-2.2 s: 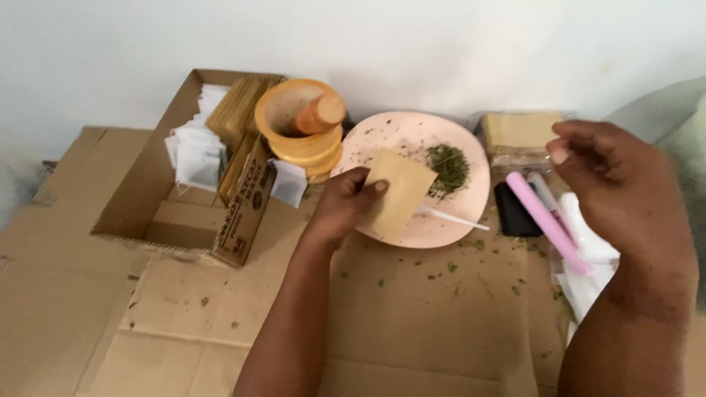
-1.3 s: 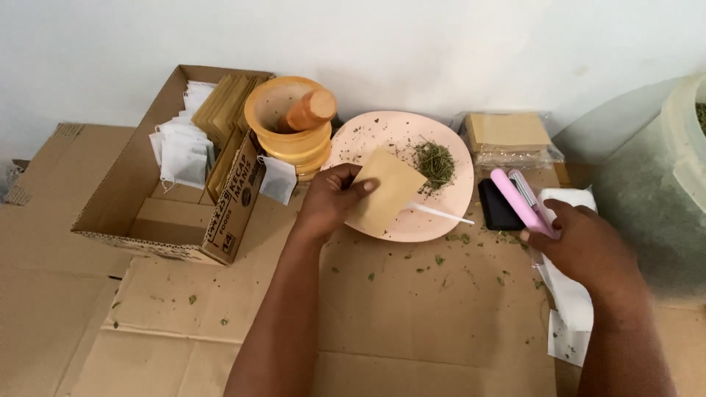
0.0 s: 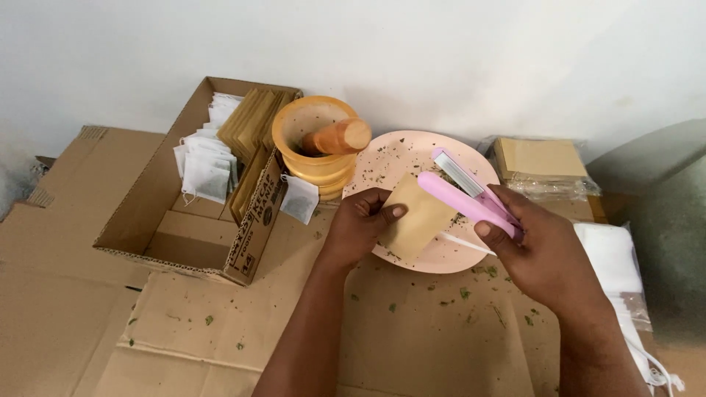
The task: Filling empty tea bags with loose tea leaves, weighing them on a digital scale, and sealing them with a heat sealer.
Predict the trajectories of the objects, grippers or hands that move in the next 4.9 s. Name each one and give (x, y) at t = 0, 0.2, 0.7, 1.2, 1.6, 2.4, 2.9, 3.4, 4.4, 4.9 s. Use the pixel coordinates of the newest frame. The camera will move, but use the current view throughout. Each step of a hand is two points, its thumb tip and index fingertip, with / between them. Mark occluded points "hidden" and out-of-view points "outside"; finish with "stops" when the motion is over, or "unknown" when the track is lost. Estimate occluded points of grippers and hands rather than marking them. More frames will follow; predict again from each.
pink heat sealer: (474, 201) (471, 207) (455, 216) (453, 214) (453, 213) (455, 214) (459, 210) stops
left hand: (403, 206)/(400, 211) (406, 206)/(391, 218) (406, 210)/(404, 213) (408, 211)/(407, 207) (406, 212)/(407, 208) (408, 214)/(407, 208) (413, 222)/(410, 210) stops
right hand: (481, 225)/(486, 190) (479, 233)/(483, 202) (462, 232)/(471, 208) (461, 228)/(467, 207) (461, 227)/(468, 206) (463, 227)/(470, 209) (469, 221)/(471, 207) stops

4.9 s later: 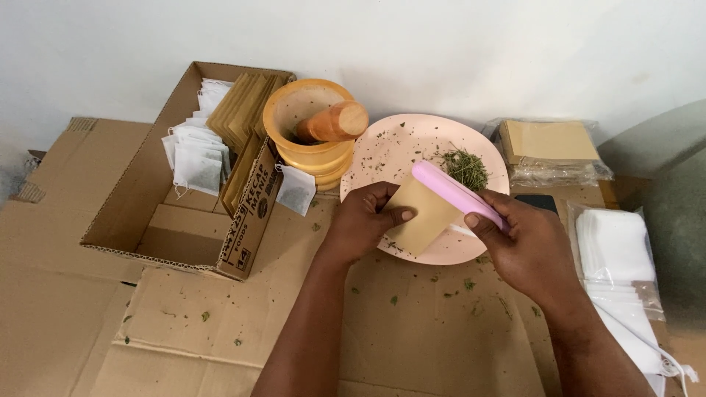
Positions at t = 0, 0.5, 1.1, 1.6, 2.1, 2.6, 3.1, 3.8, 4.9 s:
pink heat sealer: (463, 198) (463, 197) (463, 197) (464, 197) (465, 197) (464, 197) (464, 197) (585, 159) (588, 228)
left hand: (413, 215)/(411, 200) (414, 215)/(412, 200) (411, 214)/(409, 200) (413, 214)/(410, 200) (413, 213)/(411, 199) (413, 213)/(411, 200) (414, 214)/(413, 199) (410, 208)/(399, 210) (410, 208)/(408, 202)
right hand: (475, 211)/(477, 193) (474, 211)/(478, 193) (473, 212)/(474, 195) (475, 211)/(477, 194) (475, 213)/(478, 196) (472, 212)/(475, 195) (473, 212)/(475, 194) (580, 189)/(600, 169) (591, 260)/(619, 228)

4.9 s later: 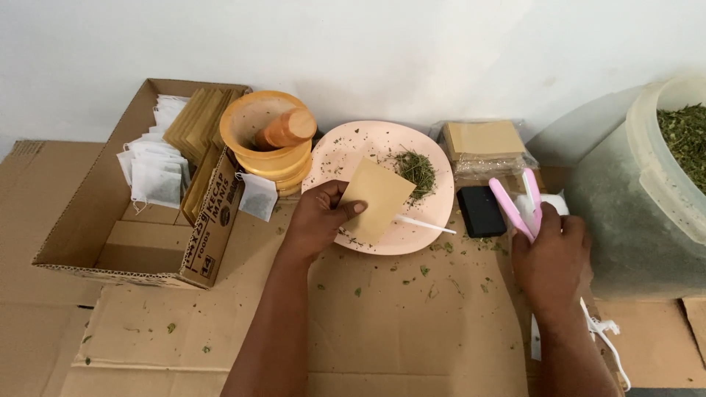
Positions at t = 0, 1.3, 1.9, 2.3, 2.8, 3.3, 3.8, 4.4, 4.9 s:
brown paper pouch: (375, 200) (374, 191) (144, 179) (160, 186) (194, 173) (210, 186) stops
pink heat sealer: (522, 212) (506, 217) (508, 228) stops
left hand: (365, 204)/(362, 199) (363, 196)/(342, 204) (107, 202)/(103, 190) (136, 207)/(128, 196) (172, 197)/(172, 202) (190, 178)/(186, 201) (170, 165)/(179, 170) (144, 191)/(153, 181) (158, 197)/(165, 178)
right hand: (524, 239)/(543, 209) (503, 236)/(522, 210) (394, 285)/(387, 258) (395, 286)/(391, 260) (398, 283)/(391, 260) (396, 280)/(391, 256) (396, 276)/(391, 254) (398, 273)/(394, 251) (399, 273)/(394, 249)

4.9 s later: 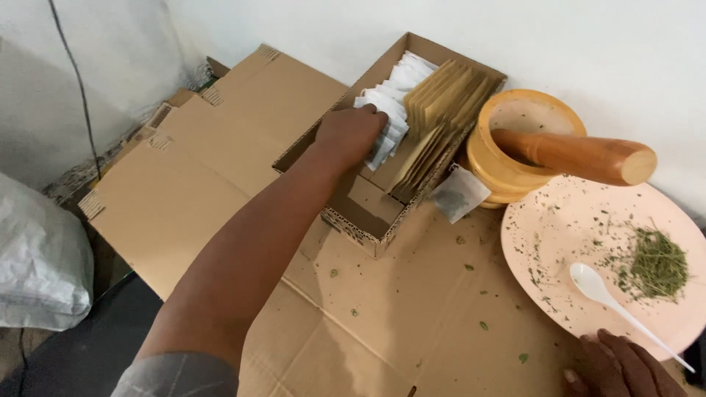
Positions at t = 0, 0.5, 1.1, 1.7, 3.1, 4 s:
white filled tea bag: (377, 143) (379, 145) (378, 143) (492, 148) (659, 326) (624, 314)
left hand: (358, 146)/(372, 132) (363, 152)/(374, 130) (353, 137)/(369, 134) (426, 114)/(452, 114) (595, 311)/(585, 241) (572, 305)/(593, 282)
right hand: (576, 366)/(587, 337) (527, 326)/(535, 296) (528, 325)/(536, 293) (530, 330)/(543, 296) (637, 330)/(642, 316) (630, 323)/(631, 316)

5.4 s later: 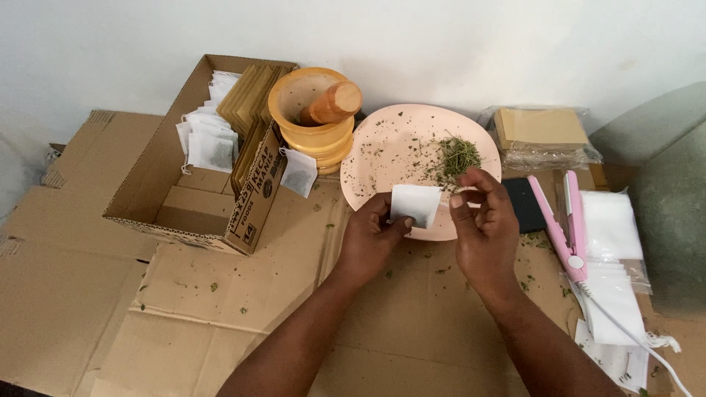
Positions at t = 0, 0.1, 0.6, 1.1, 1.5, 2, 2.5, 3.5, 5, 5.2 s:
white filled tea bag: (415, 205) (415, 205) (418, 207) (420, 206) (420, 206) (423, 209) (422, 209) (405, 197) (398, 195) (398, 196)
black digital pocket scale: (523, 207) (523, 207) (523, 207) (523, 207) (523, 207) (523, 207) (523, 207) (519, 210) (446, 319) (445, 318)
black scale lid: (523, 204) (523, 204) (523, 204) (523, 204) (523, 204) (523, 204) (523, 204) (519, 207) (446, 316) (445, 315)
left hand: (410, 218)/(409, 198) (410, 218)/(410, 197) (412, 219)/(410, 197) (413, 219)/(410, 196) (413, 218)/(410, 196) (415, 221)/(413, 199) (415, 220)/(411, 198) (401, 214)/(395, 190) (393, 212)/(390, 188) (394, 212)/(389, 190)
right hand: (462, 195)/(469, 169) (461, 197)/(467, 172) (431, 210)/(432, 201) (433, 208)/(432, 205) (433, 204)/(430, 201) (435, 206)/(436, 205) (440, 204)/(442, 202) (520, 232)/(503, 190) (445, 361)/(425, 305) (449, 358)/(427, 306)

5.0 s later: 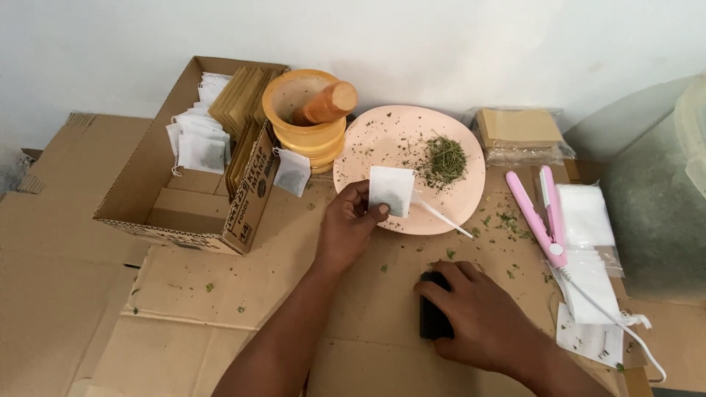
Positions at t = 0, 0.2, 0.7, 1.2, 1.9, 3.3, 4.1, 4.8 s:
white filled tea bag: (390, 191) (390, 192) (391, 191) (391, 195) (360, 217) stops
black digital pocket scale: (439, 307) (438, 306) (436, 308) (434, 304) (431, 295) (424, 291) (426, 285) (426, 285)
black scale lid: (439, 303) (438, 303) (436, 305) (434, 301) (432, 292) (439, 276) (499, 264) (499, 264)
left hand: (387, 207)/(382, 184) (387, 206)/(382, 186) (387, 206)/(381, 185) (382, 205)/(381, 196) (349, 221)/(343, 227) (407, 324)/(418, 235) (418, 320)/(421, 239) (416, 320)/(422, 239)
right hand: (440, 346)/(419, 294) (443, 344)/(421, 296) (451, 346)/(421, 304) (448, 345)/(417, 299) (438, 332)/(414, 267) (434, 311)/(434, 258) (466, 322)/(441, 301) (461, 319)/(436, 302)

